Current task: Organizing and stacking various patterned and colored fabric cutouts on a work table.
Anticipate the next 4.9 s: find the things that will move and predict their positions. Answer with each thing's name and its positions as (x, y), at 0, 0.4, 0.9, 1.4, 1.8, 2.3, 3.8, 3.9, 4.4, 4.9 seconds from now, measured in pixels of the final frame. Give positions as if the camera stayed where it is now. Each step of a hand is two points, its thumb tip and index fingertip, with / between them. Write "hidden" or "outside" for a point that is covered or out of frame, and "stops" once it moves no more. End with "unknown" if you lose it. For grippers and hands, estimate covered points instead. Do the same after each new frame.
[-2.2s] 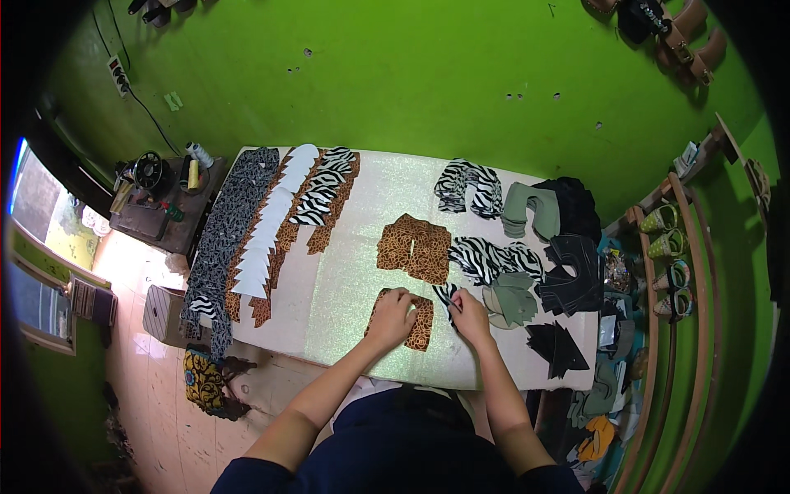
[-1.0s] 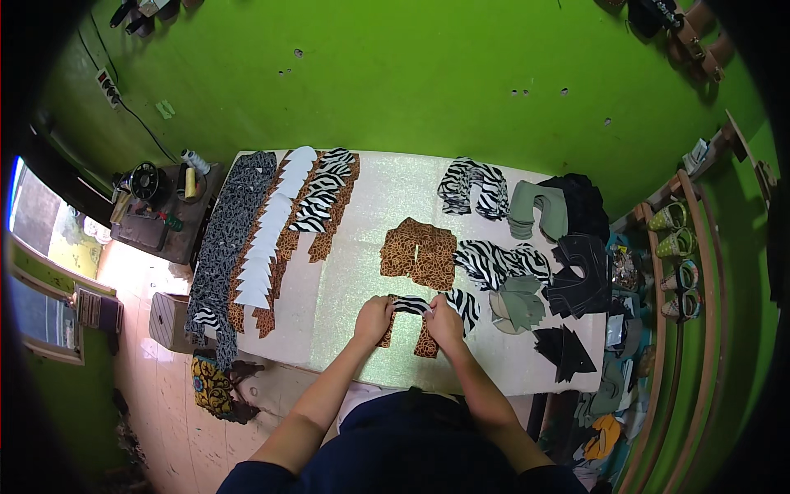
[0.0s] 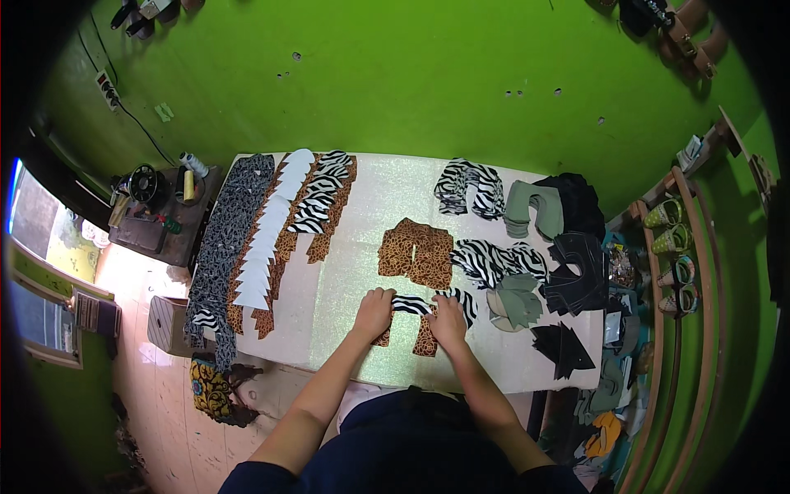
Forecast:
leopard-print U-shaped cutout: (426, 340) (440, 329) (394, 345) (416, 348) (345, 316) (324, 271) (316, 264) stops
zebra-print fabric strip: (411, 305) (409, 305) (403, 307) (391, 320) (326, 285) (310, 240) (305, 236) stops
leopard-print U-shaped cutout: hidden hidden hidden hidden hidden hidden (428, 261) (428, 260) (425, 269) (420, 332)
left hand: (392, 305)/(393, 290) (389, 315)/(382, 316) (390, 317)/(383, 316) (374, 325)/(372, 324) (311, 292)/(309, 284) (295, 247)/(295, 241) (406, 241)/(400, 232) (406, 236)/(402, 230) (390, 256)/(389, 251) (383, 308)/(379, 309)
right hand: (428, 316)/(435, 300) (397, 332)/(395, 307) (412, 327)/(430, 300) (410, 326)/(413, 310) (350, 292)/(352, 290) (334, 250)/(339, 245) (436, 248)/(443, 239) (436, 248)/(443, 239) (425, 250)/(424, 241) (419, 306)/(416, 296)

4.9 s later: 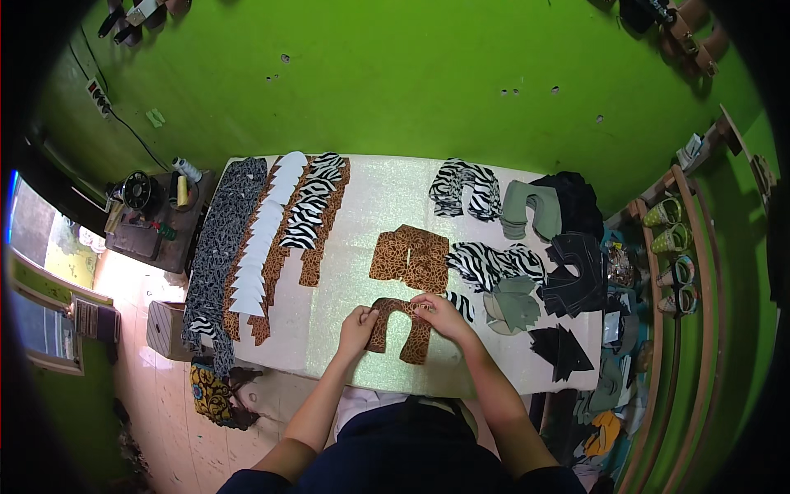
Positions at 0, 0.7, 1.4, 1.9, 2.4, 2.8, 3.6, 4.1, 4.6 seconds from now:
leopard-print U-shaped cutout: (417, 337) (419, 338) (412, 348) (412, 348) (413, 345) (414, 346) (427, 319) (412, 345) (412, 345)
zebra-print fabric strip: (460, 305) (452, 321) (410, 321) (405, 327) (403, 307) stops
left hand: (379, 314)/(376, 314) (405, 322)/(405, 308) (396, 322)/(397, 319) (395, 328)/(395, 325) (385, 307)/(382, 300) (386, 311)/(384, 303) (387, 324)/(391, 314) (387, 322)/(389, 313) (396, 314)/(393, 287)
right hand: (415, 311)/(412, 301) (466, 309)/(469, 307) (446, 323)/(442, 312) (412, 333)/(415, 322) (415, 319)/(422, 311) (417, 321)/(426, 313) (399, 334)/(400, 311) (417, 345)/(427, 319) (417, 340)/(425, 316)

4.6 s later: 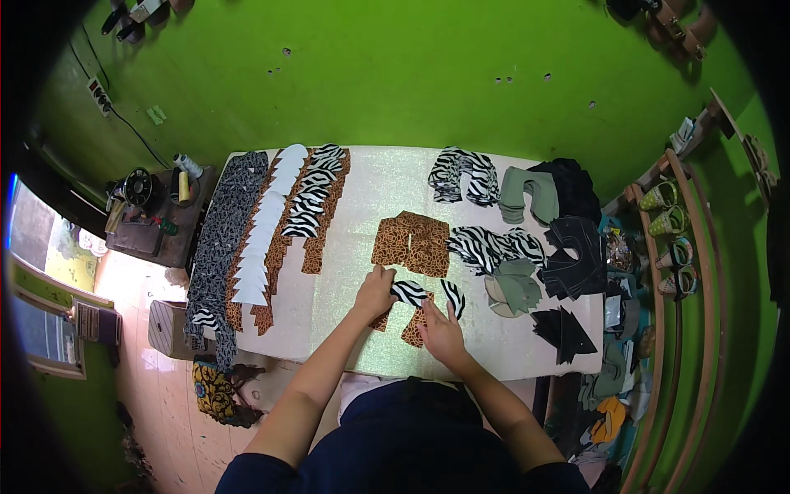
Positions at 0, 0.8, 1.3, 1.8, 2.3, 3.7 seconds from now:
leopard-print U-shaped cutout: (415, 329) (411, 327) (338, 315) (307, 272) stops
zebra-print fabric strip: (410, 293) (397, 297) (325, 286) (300, 246) stops
left hand: (397, 299)/(393, 272) (381, 301)/(381, 296) (311, 293)/(307, 294) (287, 251)/(285, 250) (299, 274)/(296, 255) (404, 227)/(404, 221)
right hand: (419, 325)/(426, 300) (417, 312)/(440, 290) (351, 296)/(353, 296) (327, 254)/(337, 242) (303, 275)/(313, 255) (426, 236)/(435, 224)

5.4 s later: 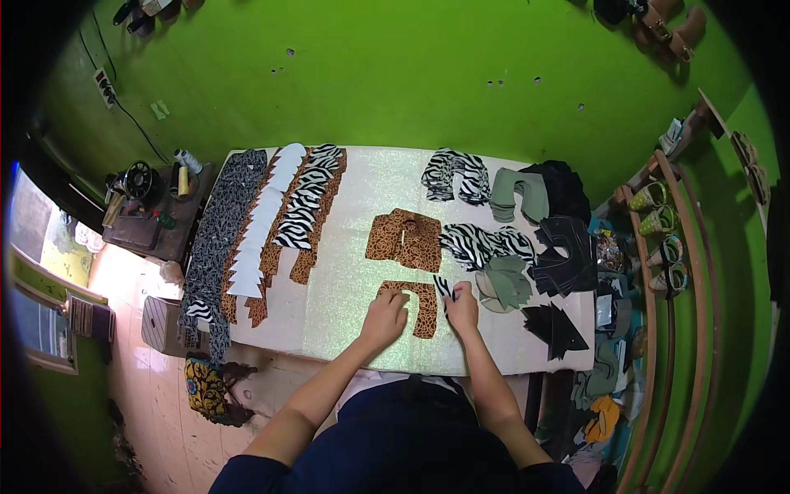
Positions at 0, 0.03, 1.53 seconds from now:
leopard-print U-shaped cutout: (426, 311) (426, 312) (422, 328)
zebra-print fabric strip: (444, 290) (446, 291) (408, 290)
left hand: (405, 310)/(406, 297) (407, 311)/(407, 298) (394, 299)/(386, 290)
right hand: (446, 298)/(459, 286) (447, 297)/(459, 286) (420, 299)/(431, 295)

